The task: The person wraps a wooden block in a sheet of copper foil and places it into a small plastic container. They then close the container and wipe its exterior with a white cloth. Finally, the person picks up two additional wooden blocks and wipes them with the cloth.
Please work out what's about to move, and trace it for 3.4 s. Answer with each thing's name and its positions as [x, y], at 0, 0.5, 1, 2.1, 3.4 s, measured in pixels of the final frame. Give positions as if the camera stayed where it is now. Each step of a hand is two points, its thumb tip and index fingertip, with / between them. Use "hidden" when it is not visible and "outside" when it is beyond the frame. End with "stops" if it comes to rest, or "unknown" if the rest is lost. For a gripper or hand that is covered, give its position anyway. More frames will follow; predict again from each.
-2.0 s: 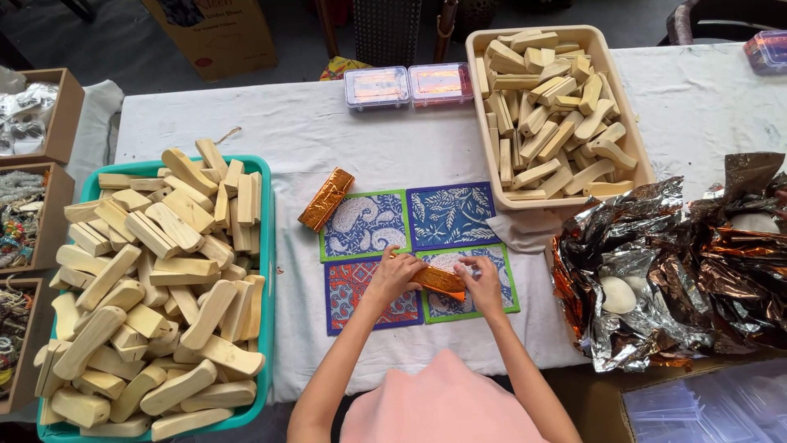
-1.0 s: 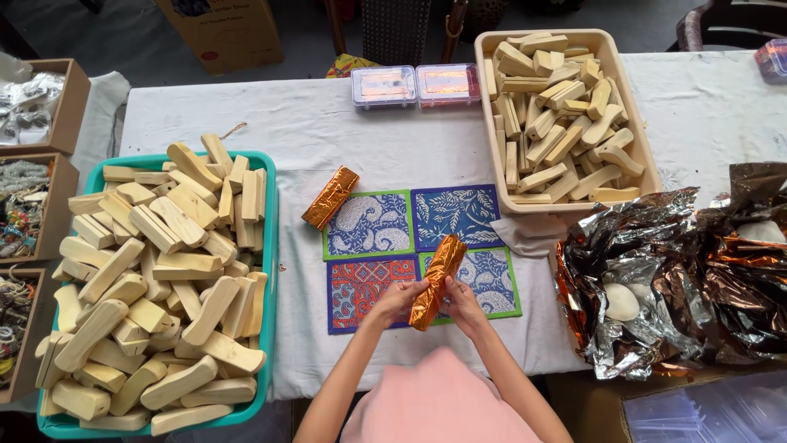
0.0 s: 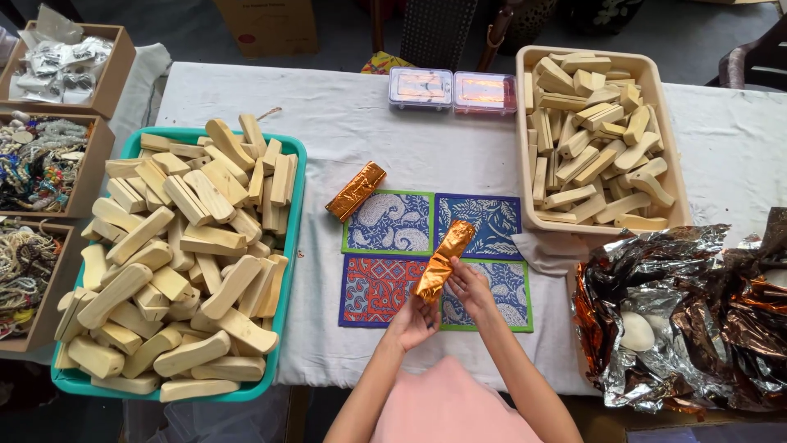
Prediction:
copper foil-wrapped block: [444, 261] [413, 235] [380, 208] stops
white cloth: [548, 252] [548, 252] [548, 252] [548, 252] [464, 295]
left hand: [413, 289]/[431, 291] [369, 279]/[366, 279] [367, 276]/[370, 277] [372, 276]/[376, 278] [424, 285]/[425, 281]
right hand: [457, 261]/[452, 261] [423, 234]/[424, 234] [387, 207]/[392, 209] [455, 281]/[452, 276] [486, 297]/[488, 287]

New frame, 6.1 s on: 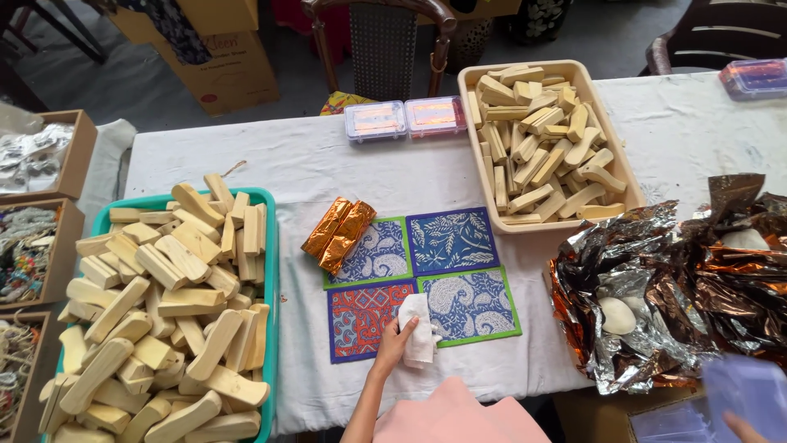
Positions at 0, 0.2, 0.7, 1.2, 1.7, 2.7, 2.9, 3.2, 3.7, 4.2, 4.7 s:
white cloth: [418, 327] [415, 329] [352, 326] [455, 319] [461, 293] [428, 294] [440, 274] [405, 287] [443, 271] [424, 291] [411, 283]
clear plastic container with hinged lid: [746, 396] [577, 309] [403, 282] [408, 281] [419, 279] stops
left hand: [416, 318]/[418, 319] [413, 320]/[416, 322] [340, 319]/[340, 313] [411, 326]/[407, 299] [418, 319]/[391, 282] [399, 310]/[378, 282] [399, 310]/[377, 282] [387, 310]/[378, 285] [401, 310]/[378, 284] [393, 311]/[377, 283] [390, 310]/[377, 284]
right hand: [706, 392]/[727, 371] [582, 352]/[605, 321] [402, 332]/[404, 287] [457, 306]/[457, 301] [460, 280]/[481, 252] [405, 313]/[409, 278] [413, 288]/[421, 257] [379, 299]/[386, 265] [419, 277]/[426, 247] [402, 306]/[405, 273] [388, 293]/[391, 261]

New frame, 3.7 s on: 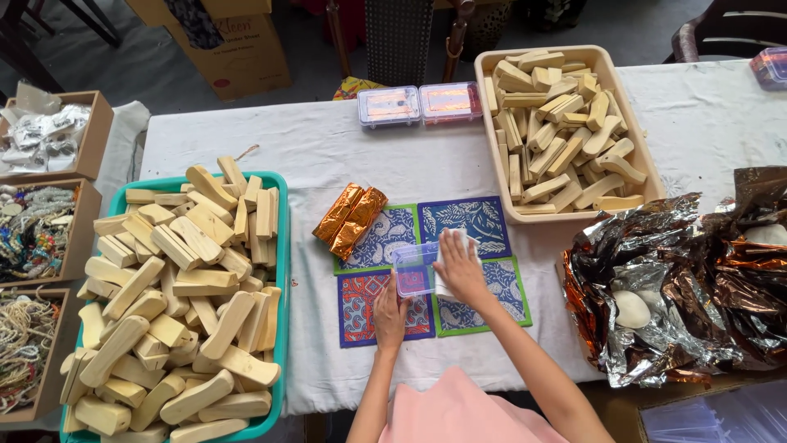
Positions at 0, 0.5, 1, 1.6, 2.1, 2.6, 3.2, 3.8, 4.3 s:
white cloth: [456, 260] [437, 279] [424, 271] [453, 260] [450, 292] [474, 294] [473, 303] [467, 309] [469, 302]
left hand: [413, 298]/[391, 270] [405, 298]/[390, 270] [402, 297]/[389, 270] [412, 298]/[390, 270] [412, 299]/[393, 270] [420, 300]/[399, 268] [426, 272]/[422, 256] [415, 261]/[405, 241] [433, 300]/[404, 272]
right hand: [431, 265]/[440, 235] [414, 293]/[417, 260] [400, 280]/[404, 249] [424, 266]/[431, 236] [444, 299]/[425, 275] [487, 283]/[480, 269] [478, 298]/[471, 284] [471, 298]/[463, 286] [478, 284]/[472, 274]

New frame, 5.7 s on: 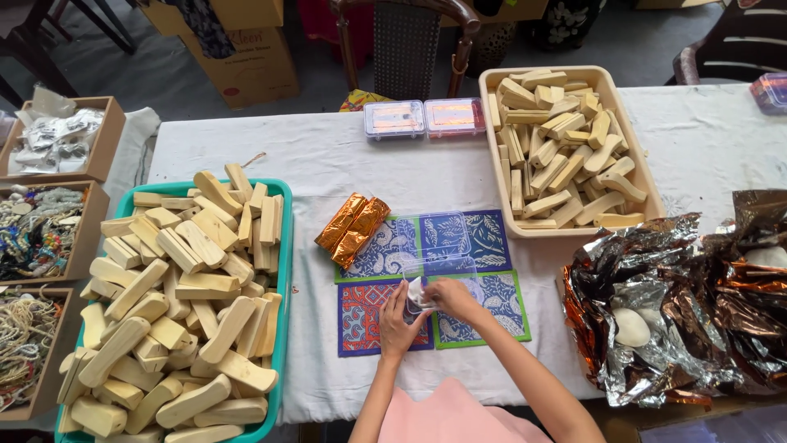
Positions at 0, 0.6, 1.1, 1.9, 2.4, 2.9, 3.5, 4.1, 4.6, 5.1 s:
white cloth: [418, 295] [415, 301] [437, 280] [418, 297] [440, 293] [412, 285] [425, 295] [442, 286] [416, 296] [541, 218]
right hand: [433, 299]/[428, 297] [425, 308]/[405, 285] [448, 281]/[442, 264] [428, 297]/[414, 298] [444, 301]/[435, 302] [420, 288]/[407, 287] [429, 300]/[421, 294] [447, 287]/[439, 281] [423, 297]/[419, 290] [524, 224]/[526, 221]

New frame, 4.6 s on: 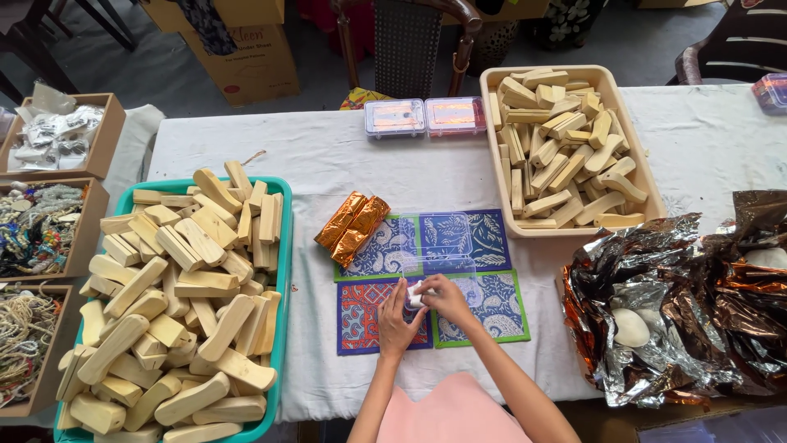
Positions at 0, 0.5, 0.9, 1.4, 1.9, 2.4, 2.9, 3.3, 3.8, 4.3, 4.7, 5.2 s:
copper foil-wrapped block: [360, 231] [360, 231] [360, 231] [367, 219] [369, 219] [370, 223] [435, 257] [439, 264] [444, 266] [442, 285] [434, 294] [437, 300]
white cloth: [417, 295] [543, 220] stops
left hand: [427, 309]/[403, 279] [428, 306]/[403, 278] [416, 299]/[401, 274] [366, 240]/[354, 220] [370, 241]/[361, 226] [375, 240]/[350, 234] [428, 268]/[414, 254] [439, 275]/[417, 260] [446, 283]/[421, 265] [426, 276]/[414, 265] [413, 288]/[408, 286] [441, 310]/[430, 288]
right hand: [424, 297]/[419, 289] [525, 226]/[528, 222] [488, 256]/[503, 236] [466, 287]/[470, 266] [465, 286]/[468, 266] [456, 286]/[455, 258] [454, 251]/[444, 251] [453, 261]/[446, 259] [454, 266]/[452, 258] [448, 279]/[440, 268] [441, 284]/[435, 282] [440, 291]/[437, 290]

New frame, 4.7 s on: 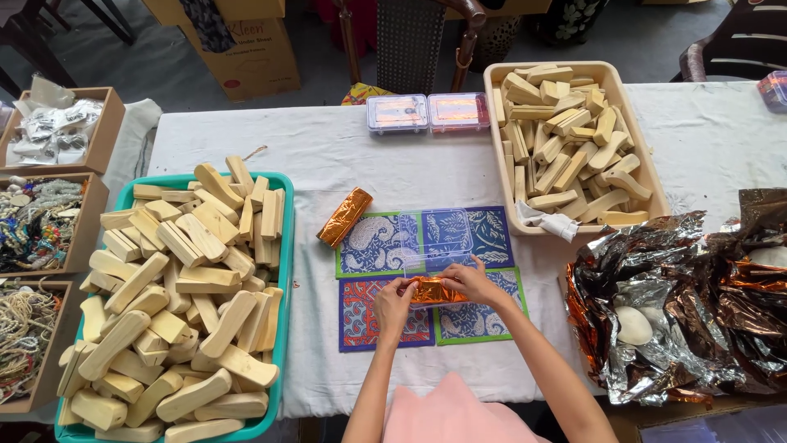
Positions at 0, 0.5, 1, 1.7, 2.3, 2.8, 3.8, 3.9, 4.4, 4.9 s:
copper foil-wrapped block: [344, 217] [344, 217] [344, 217] [344, 217] [344, 217] [344, 217] [344, 217] [350, 213] [356, 215] [403, 251]
left hand: [416, 284]/[410, 282] [443, 306]/[433, 284] [430, 307]/[419, 278] [431, 308]/[421, 280] [405, 290]/[397, 272] [405, 295]/[402, 288] [365, 245]/[354, 231] [358, 233]/[344, 213] [358, 226]/[343, 214] [398, 258]/[399, 253]
right hand: [443, 280]/[437, 279] [442, 287]/[439, 286] [458, 286]/[453, 276] [457, 285]/[447, 266] [441, 301]/[441, 276] [441, 301]/[441, 277] [441, 298]/[442, 274] [442, 298]/[442, 274] [443, 299]/[444, 275] [434, 281]/[435, 258]

